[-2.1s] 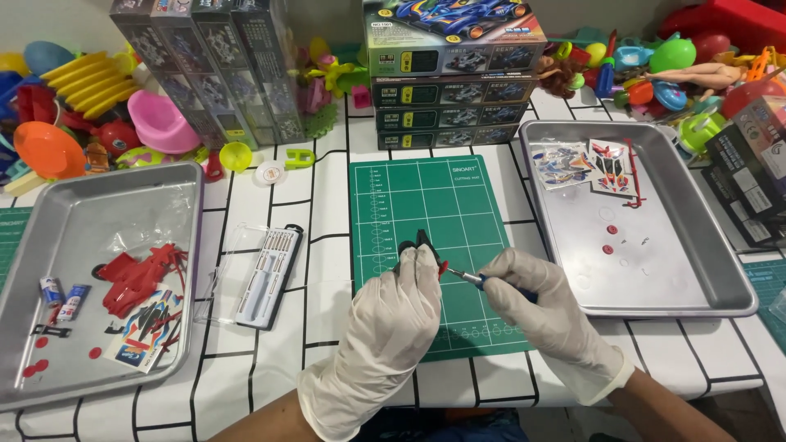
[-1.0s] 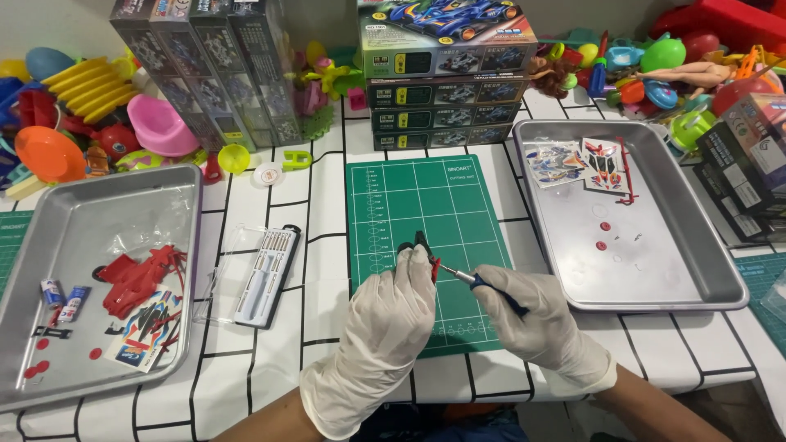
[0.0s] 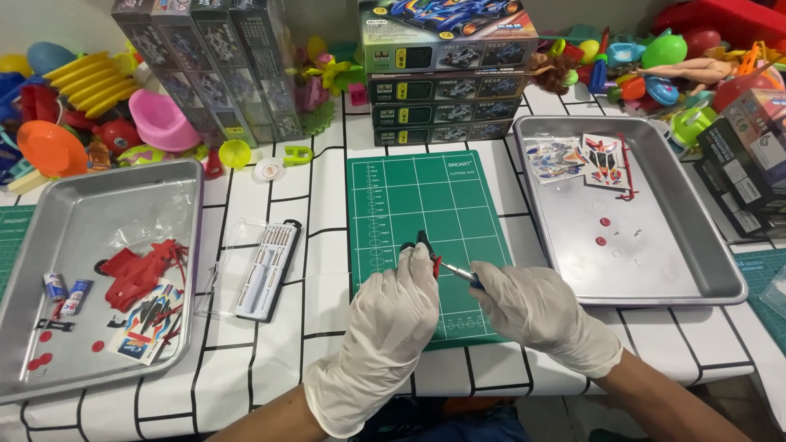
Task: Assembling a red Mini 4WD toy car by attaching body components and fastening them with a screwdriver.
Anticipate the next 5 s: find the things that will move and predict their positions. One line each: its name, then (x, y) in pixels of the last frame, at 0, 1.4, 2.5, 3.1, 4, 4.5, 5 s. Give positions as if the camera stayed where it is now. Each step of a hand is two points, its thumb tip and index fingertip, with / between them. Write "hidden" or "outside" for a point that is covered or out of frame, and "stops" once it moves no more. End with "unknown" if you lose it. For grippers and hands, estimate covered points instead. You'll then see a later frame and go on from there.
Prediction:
red Mini 4WD toy car: (426, 254) (425, 257) (441, 266) (433, 261) (436, 268) stops
blue-handled screwdriver: (476, 281) (476, 287) (486, 301) (492, 298) (489, 299) (492, 299) (484, 295)
left hand: (423, 255)/(417, 248) (420, 253)/(418, 257) (431, 266)/(427, 258) (432, 266)/(425, 260) (428, 264)/(423, 267) (432, 268)/(420, 261) (430, 272)/(419, 265)
right hand: (476, 289)/(477, 266) (474, 292)/(481, 268) (479, 306)/(489, 279) (483, 299)/(479, 305) (487, 307)/(492, 283) (481, 303)/(472, 290) (480, 299)/(487, 278)

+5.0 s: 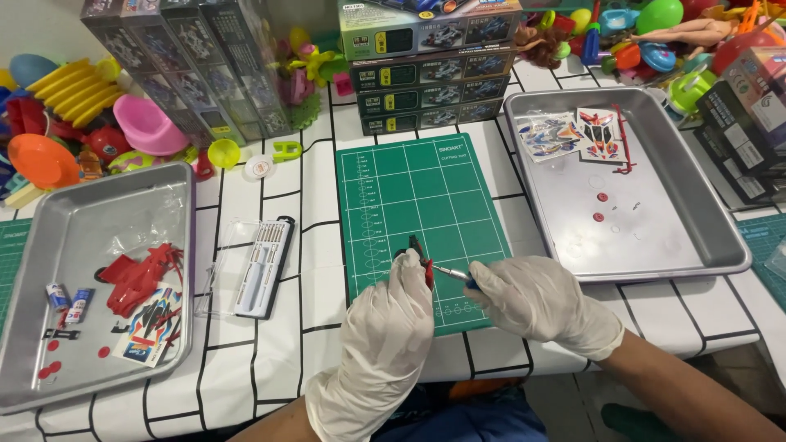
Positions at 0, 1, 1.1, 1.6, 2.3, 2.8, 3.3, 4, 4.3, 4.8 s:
red Mini 4WD toy car: (422, 262) (421, 271) (421, 271) (417, 266) (419, 263) (420, 266) (419, 261) (416, 312) (412, 330) (391, 379)
blue-handled screwdriver: (473, 281) (483, 277) (475, 279) (468, 288) (479, 282) (471, 290) (486, 284) (513, 258) (520, 282) (534, 367)
left hand: (417, 261)/(405, 255) (413, 261)/(405, 263) (411, 262)/(403, 260) (422, 269)/(402, 258) (414, 260)/(405, 255) (419, 267)/(405, 262) (414, 262)/(403, 257) (418, 276)/(405, 248) (416, 280)/(415, 263) (400, 336)/(361, 341)
right hand: (470, 286)/(474, 264) (468, 288)/(473, 269) (468, 288)/(476, 261) (468, 294)/(472, 266) (470, 286)/(463, 284) (468, 297)/(471, 269) (474, 285)/(470, 291) (481, 267)/(500, 287) (476, 286)/(503, 304) (479, 378)/(508, 376)

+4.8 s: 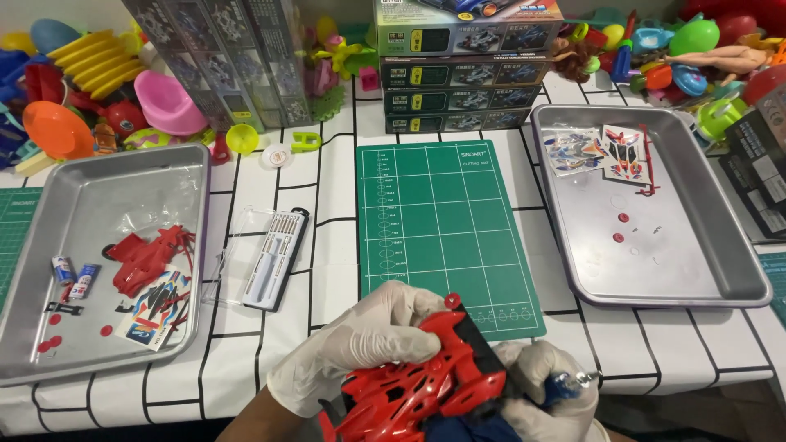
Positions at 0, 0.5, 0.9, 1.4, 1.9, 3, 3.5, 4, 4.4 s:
red Mini 4WD toy car: (418, 387) (392, 423) (393, 434) (395, 434) (405, 441) (426, 429) (429, 345) (420, 253) (423, 258)
blue-handled screwdriver: (565, 387) (565, 380) (555, 352) (558, 348) (551, 339) (558, 344) (554, 280) (517, 297) (509, 301)
left hand: (437, 345)/(388, 345) (408, 403)/(430, 418) (423, 427)/(404, 408) (437, 430)/(394, 391) (461, 430)/(396, 372) (478, 395)/(442, 400) (445, 290)/(440, 298) (421, 239)/(391, 231) (372, 238)/(361, 211)
right hand: (506, 393)/(535, 393) (475, 376)/(528, 391) (486, 377)/(524, 380) (487, 384)/(533, 379) (482, 375)/(535, 368) (500, 344)/(539, 365) (560, 294)/(557, 303) (519, 312)/(519, 287) (510, 309)/(520, 296)

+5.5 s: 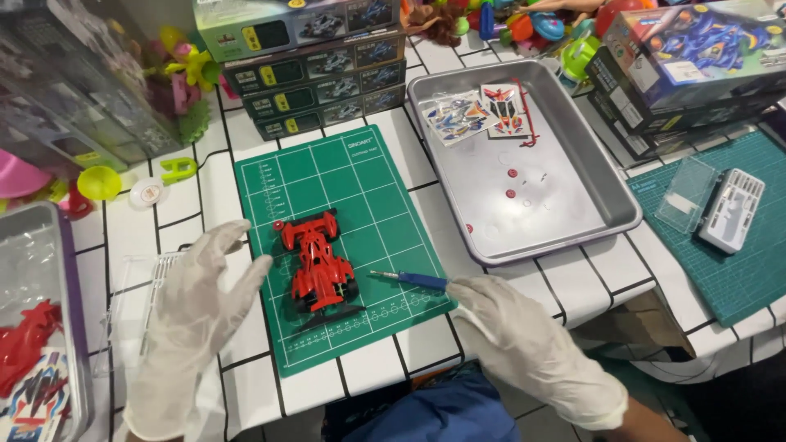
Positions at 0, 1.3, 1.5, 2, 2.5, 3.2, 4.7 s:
red Mini 4WD toy car: (316, 265) (316, 265) (324, 274) (323, 270) (327, 271) (320, 271) (326, 305)
small red guide roller: (512, 173) (396, 201) (327, 208) (324, 212) (327, 216) (331, 218) (289, 248)
left hand: (269, 266)/(247, 224) (312, 266)/(270, 226) (314, 245)/(300, 213) (313, 236)/(307, 218) (311, 241)/(307, 223) (320, 214)/(318, 229) (275, 264)/(287, 269)
right hand: (454, 320)/(450, 287) (405, 202)/(396, 194) (331, 211)/(326, 202) (329, 216)/(319, 207) (333, 219)/(320, 210) (444, 159)/(433, 140) (345, 216)/(333, 207)

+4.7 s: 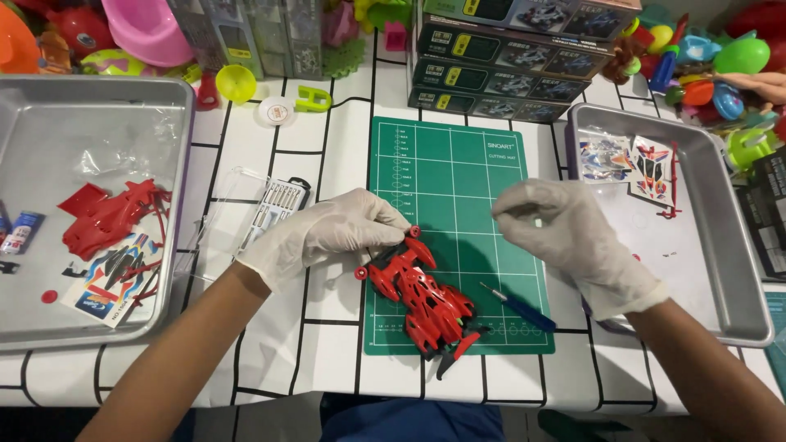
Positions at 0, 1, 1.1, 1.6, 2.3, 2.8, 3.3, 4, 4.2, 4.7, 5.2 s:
red Mini 4WD toy car: (420, 298) (396, 249) (406, 250) (425, 262) (425, 262) (425, 262) (425, 262) (425, 262) (425, 262) (420, 252) (421, 253)
small red guide roller: (414, 231) (344, 217) (352, 217) (371, 229) (371, 229) (371, 229) (371, 229) (371, 229) (371, 229) (367, 220) (370, 218)
tiny metal screw: hidden (472, 184) (479, 178) (489, 203) (489, 203) (489, 203) (489, 203) (489, 203) hidden hidden hidden
left hand: (398, 241)/(403, 250) (354, 235)/(354, 228) (353, 233)/(357, 229) (548, 344)/(514, 309) (574, 421)/(564, 441) outside (601, 375)/(571, 387) (422, 311)/(417, 278) (363, 275)/(345, 237) (360, 231)/(361, 221) (366, 235)/(364, 235)
right hand: (497, 225)/(490, 211) (481, 189)/(466, 177) (489, 188)/(474, 173) outside/(596, 237) outside/(718, 338) (615, 383)/(645, 324) (573, 403)/(576, 342) (539, 218)/(522, 216) (494, 192)/(486, 179) (481, 197)/(473, 187) (410, 199)/(404, 197)

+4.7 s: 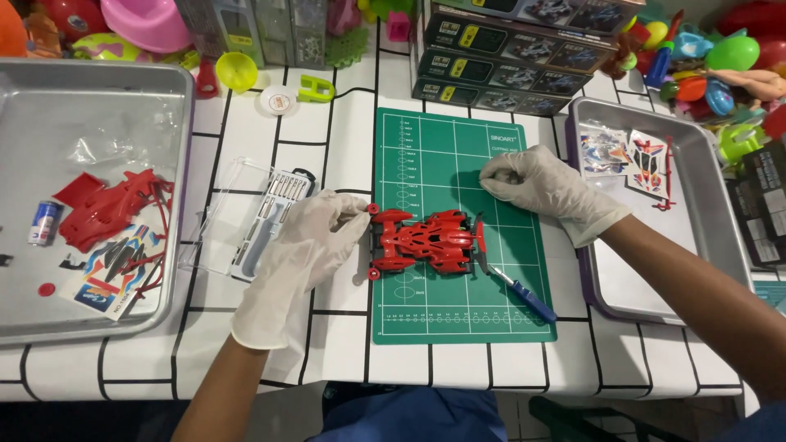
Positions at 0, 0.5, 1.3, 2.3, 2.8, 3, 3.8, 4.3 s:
red Mini 4WD toy car: (425, 241) (426, 242) (447, 243) (446, 249) (448, 251) (449, 251) (445, 250) (443, 249)
small red guide roller: (372, 209) (375, 207) (398, 205) (404, 207) (406, 211) (406, 211) (404, 211) (401, 208)
left hand: (366, 219)/(366, 210) (372, 223)/(369, 224) (404, 225)/(399, 226) (403, 220)/(397, 229) (407, 228)/(397, 238) (408, 229)/(398, 234) (405, 225)/(396, 230) (400, 223)/(392, 227)
right hand: (485, 187)/(477, 177) (417, 187)/(411, 185) (425, 201)/(407, 197) (410, 203)/(398, 207) (414, 206)/(401, 213) (416, 205)/(403, 211) (411, 207)/(397, 206) (403, 207)/(397, 199)

